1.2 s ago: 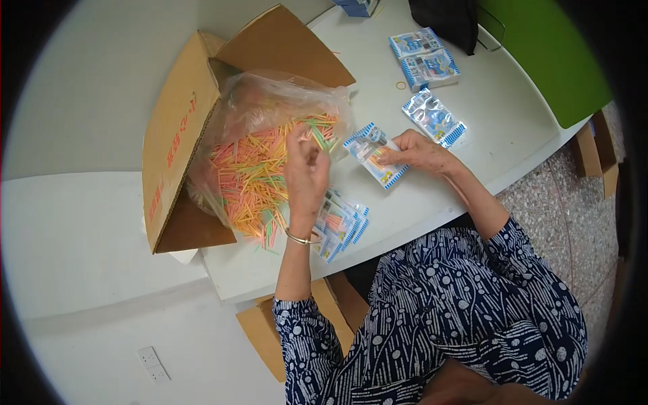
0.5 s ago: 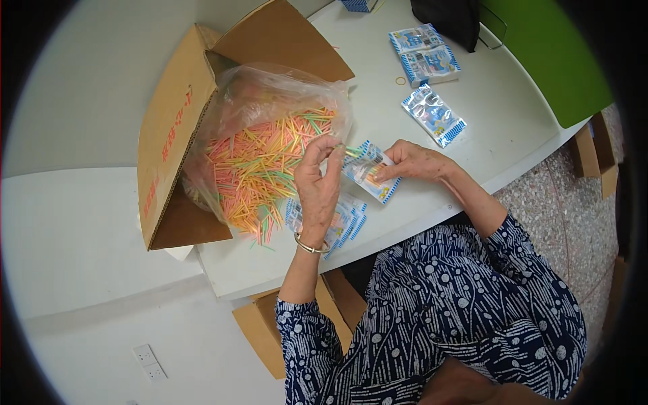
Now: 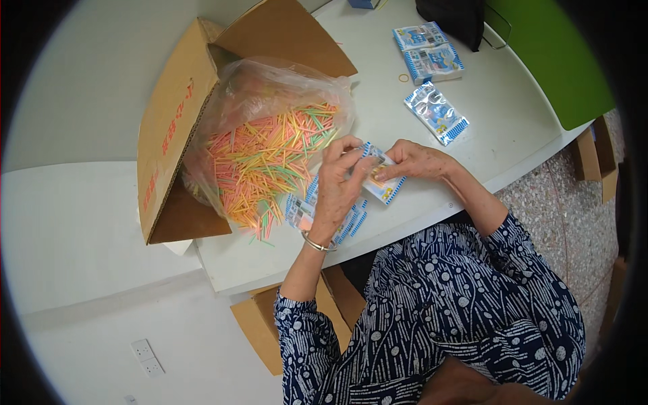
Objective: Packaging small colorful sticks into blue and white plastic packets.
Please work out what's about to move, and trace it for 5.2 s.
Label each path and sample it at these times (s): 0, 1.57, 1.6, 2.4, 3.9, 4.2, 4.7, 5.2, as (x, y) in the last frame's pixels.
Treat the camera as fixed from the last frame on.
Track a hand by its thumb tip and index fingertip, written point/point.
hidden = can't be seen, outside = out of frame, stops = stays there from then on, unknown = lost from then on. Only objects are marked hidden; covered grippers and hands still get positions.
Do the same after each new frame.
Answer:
blue and white plastic packet: (379, 174) hidden hidden hidden (305, 226) stops
blue and white plastic packet: (436, 112) (352, 161) (353, 162) (358, 172) (351, 152) (350, 147) (350, 156) (352, 168)
bunch of orange and pink sticks: hidden hidden hidden hidden hidden (250, 134) (289, 133) (307, 142)
left hand: (369, 161)/(366, 152) (342, 166)/(341, 158) (342, 166)/(340, 158) (339, 172)/(338, 166) (272, 137)/(264, 125) (262, 133)/(266, 133) (288, 123)/(303, 120) (310, 136)/(324, 133)
right hand: (377, 181)/(379, 184) (368, 165)/(363, 148) (367, 166)/(363, 151) (362, 162)/(363, 163) (362, 147)/(366, 157) (362, 145)/(365, 155) (362, 153)/(365, 160) (362, 162)/(361, 165)

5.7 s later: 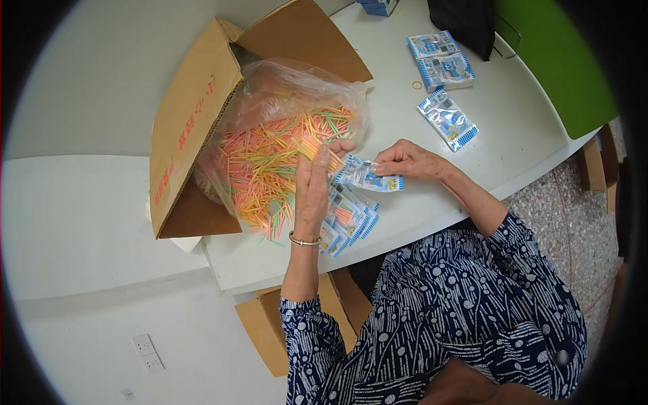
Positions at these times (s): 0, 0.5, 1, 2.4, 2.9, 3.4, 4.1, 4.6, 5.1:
blue and white plastic packet: (369, 174) (368, 170) (372, 176) (354, 160) (339, 155) (342, 151) (347, 164) (353, 177) (352, 191)
bunch of orange and pink sticks: (320, 153) (315, 156) (304, 162) (319, 144) (313, 138) hidden hidden hidden hidden
left hand: (324, 148)/(341, 144) (325, 149)/(340, 145) (306, 153)/(323, 146) (312, 141)/(330, 132) (302, 139)/(312, 129) (282, 127)/(289, 121) (340, 156)/(332, 135) (346, 170)/(343, 146) (351, 181)/(347, 162)
right hand: (376, 171)/(375, 181) (377, 172)/(376, 179) (376, 173)/(378, 179) (364, 156)/(358, 158) (349, 148)/(343, 152) (354, 146)/(347, 148) (353, 173)/(345, 170) (357, 182)/(354, 185) (354, 195)/(357, 200)

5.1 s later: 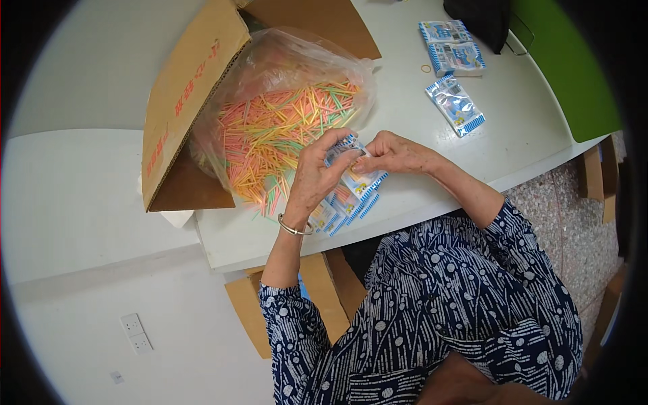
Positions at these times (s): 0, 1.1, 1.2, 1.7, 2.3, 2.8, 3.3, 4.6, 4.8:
blue and white plastic packet: (356, 166) (358, 182) (358, 182) (356, 169) (315, 205) stops
blue and white plastic packet: (456, 105) (456, 105) (456, 105) (456, 105) (453, 104) (442, 92) (372, 152) (370, 139) (374, 132)
left hand: (355, 157)/(352, 137) (342, 169)/(342, 161) (343, 169)/(342, 162) (344, 158)/(336, 146) (310, 203)/(297, 184) (333, 164)/(321, 148) (353, 149)/(353, 143) (300, 112)/(292, 100) (292, 115)/(284, 103)
right hand: (358, 171)/(360, 177) (361, 184)/(369, 183) (361, 184)/(371, 183) (356, 172)/(362, 177) (455, 102)/(464, 86) (447, 106)/(447, 97) (380, 144)/(379, 130) (380, 130)/(384, 136) (382, 125)/(385, 133)

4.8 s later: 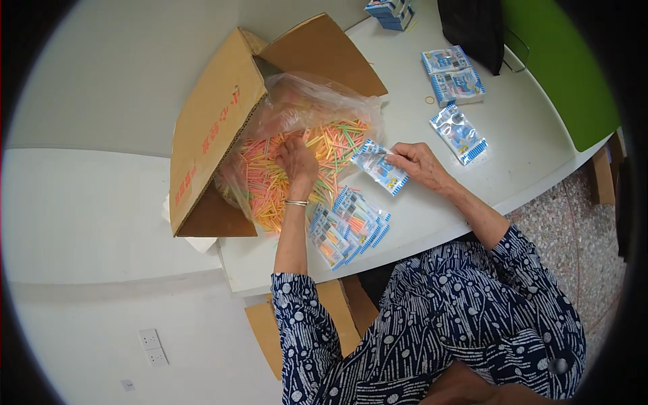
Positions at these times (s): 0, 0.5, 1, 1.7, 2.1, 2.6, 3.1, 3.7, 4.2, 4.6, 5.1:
blue and white plastic packet: (381, 167) (361, 141) (354, 132) (366, 157) (367, 167) (371, 175) (376, 177) (367, 188) (336, 239) (326, 241) (335, 238)
bunch of yellow, pink and green sticks: hidden (320, 148) (331, 149) (291, 139) (288, 145) (321, 147) (343, 156) hidden hidden hidden hidden
left hand: (305, 152)/(298, 141) (318, 141)/(328, 138) (340, 140)/(339, 133) (299, 137)/(303, 137) (295, 138)/(301, 137) (315, 133)/(337, 129) (346, 152)/(354, 144) (363, 173)/(357, 152) (336, 223)/(332, 210) (318, 239)/(305, 226) (332, 238)/(319, 232)
right hand: (388, 160)/(391, 167) (367, 144)/(359, 149) (357, 136)/(349, 135) (376, 148)/(374, 154) (376, 158)/(377, 166) (378, 171)/(374, 175) (380, 170)/(373, 170) (371, 189)/(368, 191) (347, 241)/(354, 239) (367, 198)/(373, 180) (348, 226)/(353, 195)

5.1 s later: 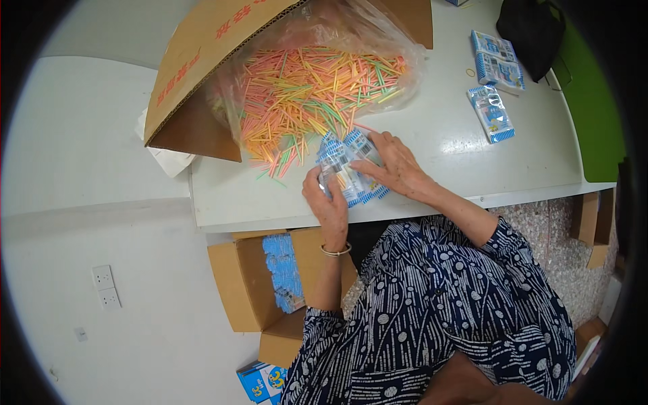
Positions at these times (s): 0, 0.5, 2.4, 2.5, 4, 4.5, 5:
blue and white plastic packet: (345, 176) (363, 166) hidden hidden hidden hidden hidden
stack of filled blue and white packets: (354, 169) (369, 159) (390, 148) (392, 148) (294, 300) (293, 292) (304, 289)
left hand: (334, 178)/(320, 168) (353, 163)/(333, 149) (384, 171)/(347, 113) (386, 174)/(358, 118) (305, 298)/(289, 294) (307, 298)/(288, 294) (328, 292)/(325, 291)
right hand: (359, 168)/(371, 136) (376, 159)/(384, 135) (403, 181)/(389, 135) (403, 181)/(387, 137) (410, 167)/(397, 113) (420, 164)/(405, 111) (460, 140)/(452, 95)

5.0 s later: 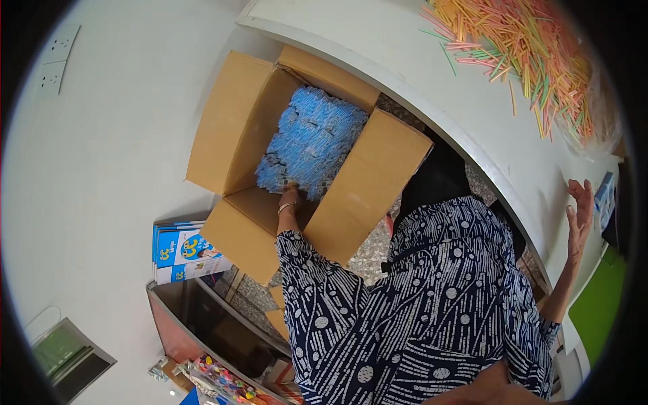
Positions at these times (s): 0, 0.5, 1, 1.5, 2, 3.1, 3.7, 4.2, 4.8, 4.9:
blue and white plastic packet: (584, 212) (584, 212) (574, 203) (562, 191) (550, 173) (554, 161) (563, 156) (579, 126) (575, 139) (569, 148)
bunch of orange and yellow sticks: hidden hidden hidden hidden hidden hidden (554, 41) (569, 108) (572, 86) (584, 93)
left hand: (297, 192)/(293, 188) (235, 215)/(238, 216) (482, 163)/(480, 156) (566, 175)/(566, 165) (556, 152)/(552, 147) (537, 66)/(543, 59) (559, 53)/(554, 49) (576, 104)/(575, 113) (580, 77)/(579, 90) (592, 84)/(590, 93)
right hand: (570, 207)/(584, 179) (588, 218)/(590, 216) (574, 206)/(576, 210) (565, 194)/(572, 185) (560, 180)/(553, 174) (562, 170)/(553, 170) (567, 166)/(557, 165) (576, 130)/(573, 120) (579, 150)/(571, 143) (576, 156)/(567, 149)

